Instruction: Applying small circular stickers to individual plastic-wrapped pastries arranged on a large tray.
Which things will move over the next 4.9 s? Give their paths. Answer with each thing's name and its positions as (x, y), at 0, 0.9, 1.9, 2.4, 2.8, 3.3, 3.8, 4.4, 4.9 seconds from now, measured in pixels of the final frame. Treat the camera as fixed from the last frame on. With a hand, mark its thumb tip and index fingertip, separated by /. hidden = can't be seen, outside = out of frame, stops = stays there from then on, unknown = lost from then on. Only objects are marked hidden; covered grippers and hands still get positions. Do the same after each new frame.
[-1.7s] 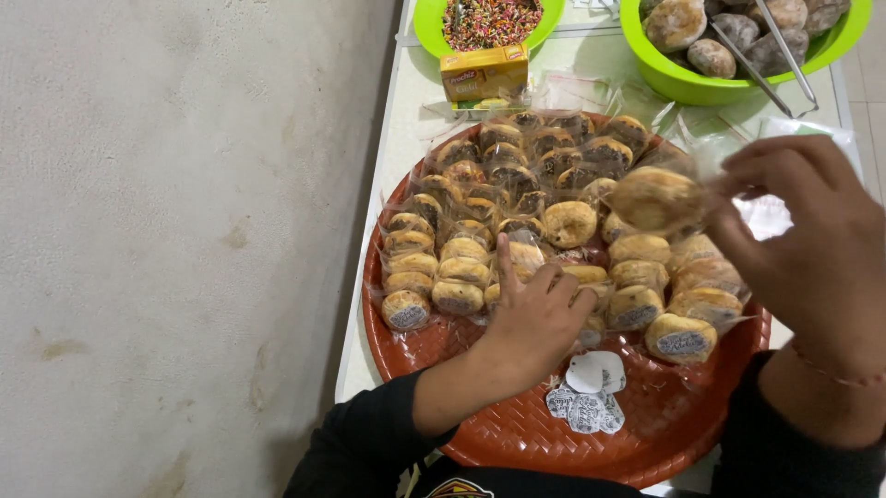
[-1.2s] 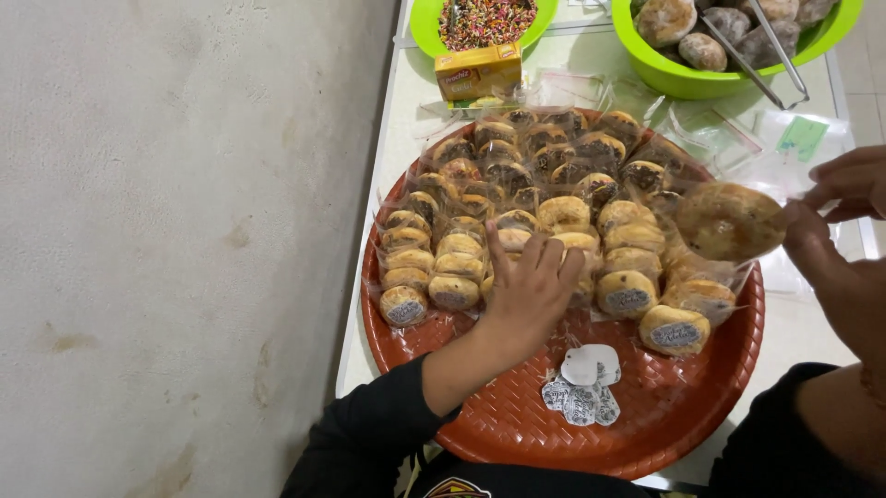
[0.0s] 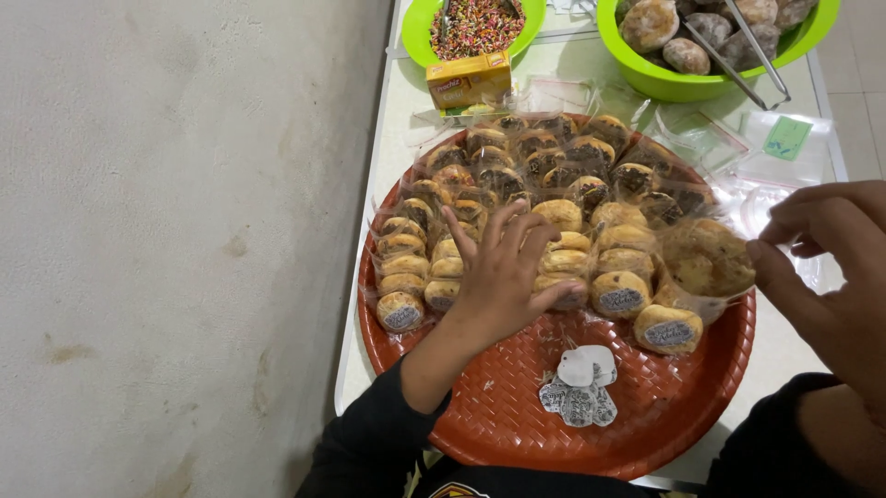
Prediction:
plastic-wrapped golden pastry: (707, 259) (693, 261) (555, 262) (532, 281) (524, 324) (523, 331) (523, 338) (528, 337) (531, 334)
round black-and-white sticker: hidden hidden hidden (584, 345) (590, 319) (582, 320) (570, 329) (571, 334) (553, 335)
left hand: (580, 291)/(559, 233) (581, 285)/(573, 238) (553, 277)/(554, 227) (530, 299)/(540, 254) (518, 340)/(543, 287) (517, 348)/(546, 296) (517, 353)/(548, 318) (520, 353)/(549, 304) (523, 351)/(552, 298)
right hand: (752, 244)/(775, 230) (735, 246)/(749, 238) (597, 396)/(570, 347) (592, 341)/(582, 334) (599, 309)/(578, 298) (596, 311)/(591, 295) (588, 316)/(571, 319) (586, 318)/(577, 288) (585, 326)/(583, 289)

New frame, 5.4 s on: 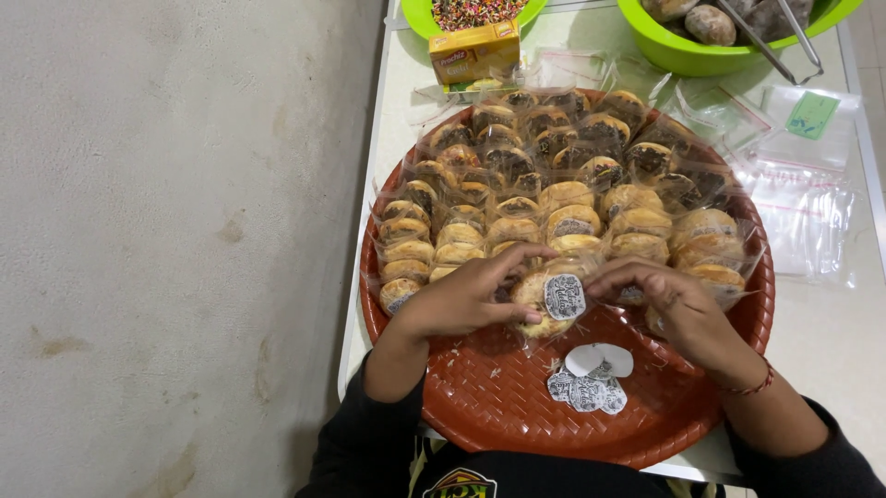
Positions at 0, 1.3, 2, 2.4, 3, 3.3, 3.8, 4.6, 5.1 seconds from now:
plastic-wrapped golden pastry: (545, 302) (545, 303) (547, 301) (554, 299) (702, 232) (695, 240) (723, 234) (676, 178) (620, 172)
round black-and-white sticker: (563, 296) (560, 305) (549, 310) (554, 313) (694, 243) (690, 253) (716, 249) (667, 194) hidden
left hand: (539, 323)/(559, 260) (538, 327)/(559, 254) (540, 324)/(560, 254) (544, 323)/(563, 247) (559, 288)/(541, 285) (576, 299)/(557, 283) (576, 312)/(578, 222) (545, 278)/(595, 204) (540, 294)/(605, 254)
right hand: (654, 280)/(596, 296) (631, 293)/(584, 300) (628, 303)/(574, 306) (582, 354)/(587, 253) (697, 260)/(759, 221) (694, 262)/(732, 242) (724, 262)/(797, 216) (689, 211)/(714, 133) (625, 197)/(632, 164)

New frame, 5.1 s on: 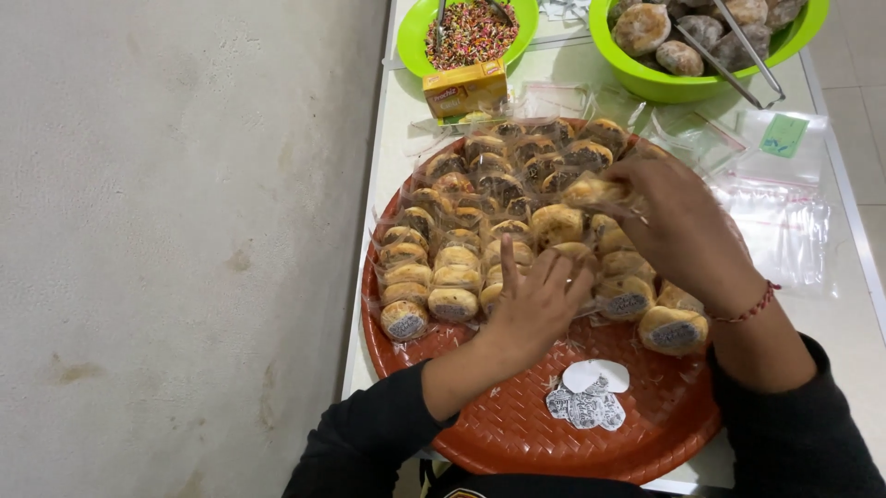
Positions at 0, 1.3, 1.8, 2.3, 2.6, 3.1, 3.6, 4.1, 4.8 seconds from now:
plastic-wrapped golden pastry: (595, 192) (571, 238) (571, 235) (571, 235) (571, 234) (573, 231) (571, 232) (564, 223) (564, 223)
left hand: (530, 310)/(589, 269) (555, 303)/(586, 270) (535, 311)/(575, 275) (539, 316)/(578, 278) (552, 307)/(578, 279) (537, 320)/(579, 271) (534, 321)/(579, 269) (555, 301)/(592, 247) (572, 289)/(588, 275)
right hand: (601, 215)/(606, 184) (597, 235)/(584, 227) (601, 229)/(594, 220) (591, 237)/(592, 231) (597, 248)/(593, 232) (601, 228)/(596, 223) (589, 243)/(594, 235) (615, 205)/(615, 198) (577, 188)/(575, 188)

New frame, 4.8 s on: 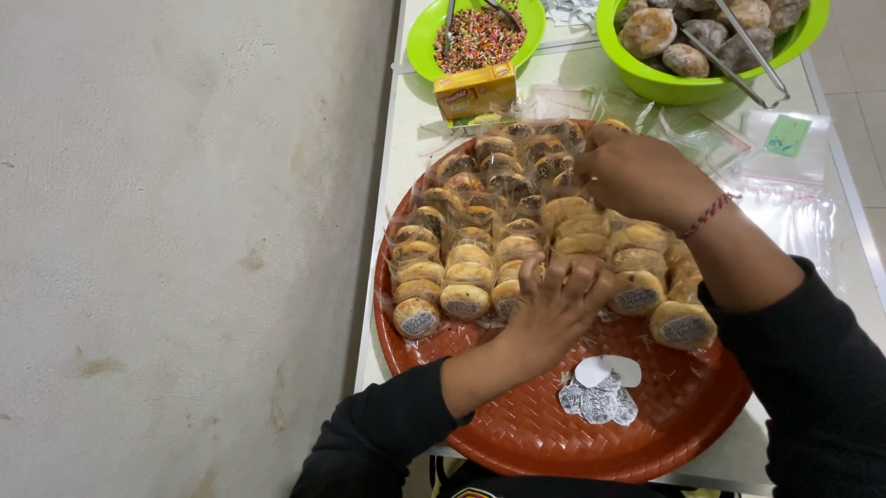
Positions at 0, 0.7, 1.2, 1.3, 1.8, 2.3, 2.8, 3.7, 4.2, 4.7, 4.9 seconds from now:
plastic-wrapped golden pastry: (568, 212) (606, 160) (611, 286) (597, 311) (549, 354) (533, 349) (538, 345) (559, 346) stops
left hand: (586, 290)/(603, 275) (549, 320)/(605, 261) (599, 323)/(560, 242) (602, 338)/(579, 260) (553, 376)/(564, 319) (538, 369)/(545, 322) (543, 362)/(548, 322) (565, 363)/(573, 304) (563, 363)/(572, 302) (565, 361)/(571, 300) (566, 357)/(572, 298)
right hand: (590, 191)/(587, 192) (645, 155)/(648, 144) (664, 286)/(652, 270) (647, 311)/(632, 297) (610, 405)/(596, 365) (600, 344)/(589, 336) (597, 325)/(585, 327) (607, 334)/(596, 317) stops

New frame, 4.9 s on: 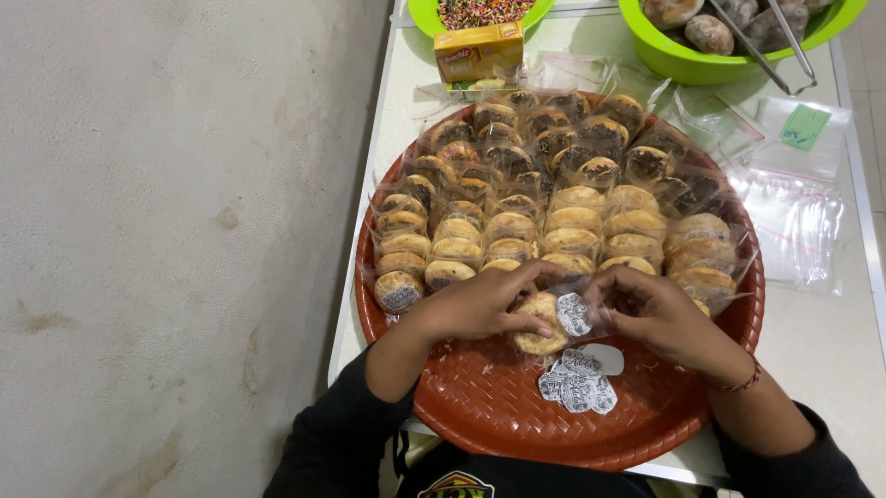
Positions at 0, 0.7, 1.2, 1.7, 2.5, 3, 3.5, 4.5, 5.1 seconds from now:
plastic-wrapped golden pastry: (543, 324) (556, 311) (560, 300) (559, 297) (561, 282) (561, 284) (562, 286) (570, 317) (606, 305)
round black-and-white sticker: (573, 314) (581, 302) (591, 289) (589, 299) (574, 285) (568, 288) (566, 292) (570, 331) hidden
left hand: (549, 339)/(560, 279) (547, 330)/(553, 276) (534, 313)/(555, 271) (539, 313)/(558, 267) (542, 300)/(551, 256) (543, 302)/(552, 255) (545, 305)/(553, 257) (549, 337)/(555, 300) (559, 341)/(554, 300)
right hand: (594, 314)/(584, 300) (603, 312)/(598, 297) (613, 298)/(610, 286) (613, 307)/(606, 292) (654, 272)/(604, 289) (642, 283)/(598, 294) (641, 287)/(593, 295) (580, 360)/(568, 288) (627, 331)/(614, 296)

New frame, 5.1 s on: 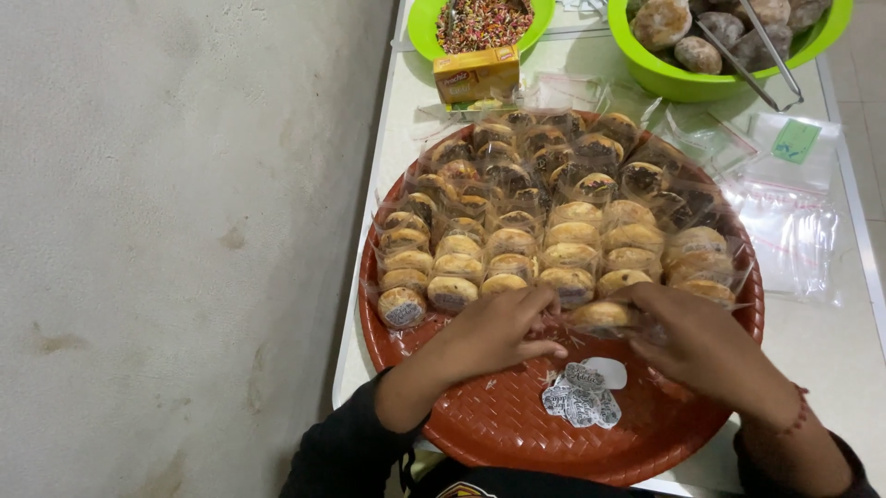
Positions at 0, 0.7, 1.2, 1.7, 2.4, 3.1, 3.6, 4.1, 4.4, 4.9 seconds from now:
plastic-wrapped golden pastry: (604, 317) (597, 140) (571, 162) (562, 206) (569, 206) stops
plastic-wrapped chocolate-topped pastry: (670, 209) (670, 209) (670, 209) (670, 209) (670, 209) (672, 209) (677, 199) (711, 175) (592, 304) (534, 339)
left hand: (558, 353)/(553, 313) (532, 280)/(601, 204) (564, 285)/(595, 263) (567, 285)/(595, 274) (540, 292)/(612, 227) (611, 321)/(614, 227) (607, 314)/(611, 226) (603, 288)/(591, 208) (588, 336)/(589, 248) (524, 368)/(550, 320)
right hand: (626, 342)/(612, 308) (604, 163)/(613, 134) (586, 176)/(583, 139) (586, 212)/(576, 193) (683, 164)/(692, 164) (698, 203)/(698, 199) (716, 187)/(709, 185) (767, 171)/(777, 159) (640, 298)/(639, 278) (590, 372)/(569, 345)

